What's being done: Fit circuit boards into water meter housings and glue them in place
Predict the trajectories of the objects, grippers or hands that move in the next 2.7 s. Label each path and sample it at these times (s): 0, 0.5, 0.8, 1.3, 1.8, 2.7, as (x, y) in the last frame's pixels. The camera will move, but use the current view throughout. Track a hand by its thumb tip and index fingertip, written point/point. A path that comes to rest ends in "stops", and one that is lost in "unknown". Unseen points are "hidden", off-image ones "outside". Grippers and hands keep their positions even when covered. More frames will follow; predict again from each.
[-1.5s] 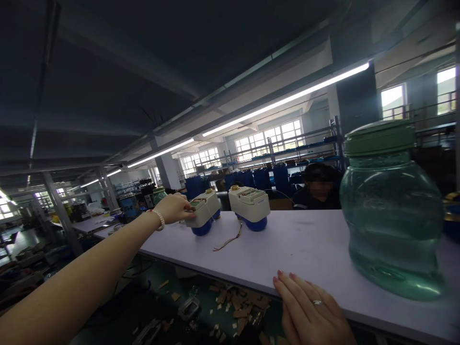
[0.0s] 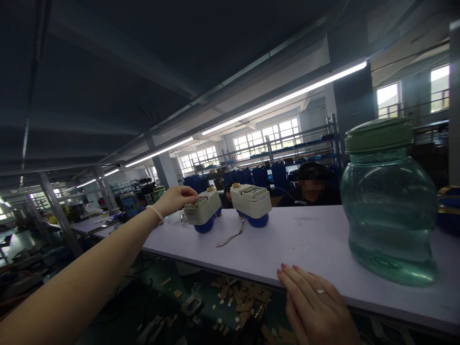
left hand: (201, 197)/(198, 199) outside unknown
right hand: (294, 292)/(278, 274) outside unknown

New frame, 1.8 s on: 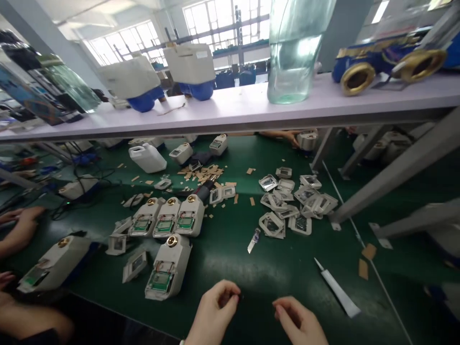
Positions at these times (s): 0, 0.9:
left hand: (237, 294)/(239, 296) (238, 314)/(249, 305)
right hand: (276, 302)/(272, 312) (269, 288)/(265, 282)

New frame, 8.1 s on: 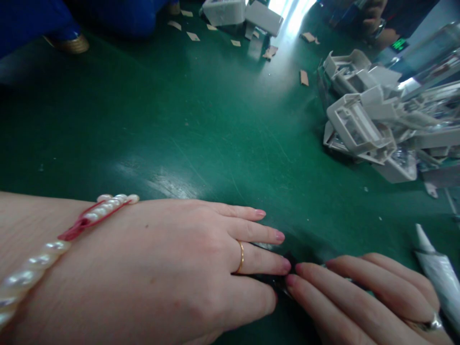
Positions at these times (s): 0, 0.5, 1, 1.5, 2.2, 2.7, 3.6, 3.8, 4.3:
small flat black component: (283, 275) (284, 275) (268, 273) (267, 266) (257, 287) (283, 296) (357, 322) (351, 319) (360, 322)
left hand: (244, 316)/(271, 302) (246, 315)/(274, 303) (233, 308)/(278, 302) (223, 301)/(278, 309) outside/(252, 332) unknown

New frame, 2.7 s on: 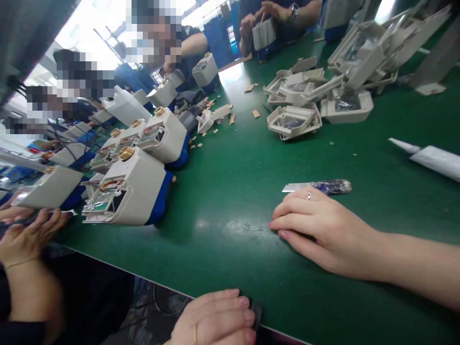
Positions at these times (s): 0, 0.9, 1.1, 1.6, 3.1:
small flat black component: (273, 222) (285, 209) (284, 209) (286, 208) (286, 214)
right hand: (283, 231)/(272, 234) (290, 205)/(295, 220) (289, 205)/(296, 218) (289, 208)/(299, 218) (312, 190)/(302, 184)

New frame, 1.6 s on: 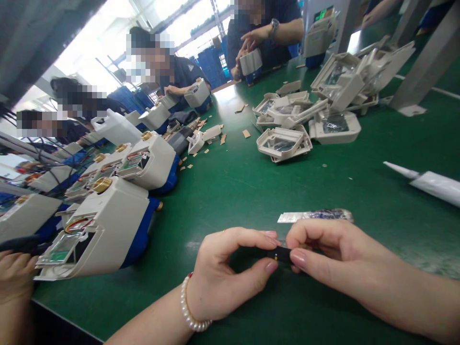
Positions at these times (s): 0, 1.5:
left hand: (271, 267)/(276, 247) (274, 268)/(280, 262)
right hand: (284, 258)/(296, 268) (308, 224)/(297, 215)

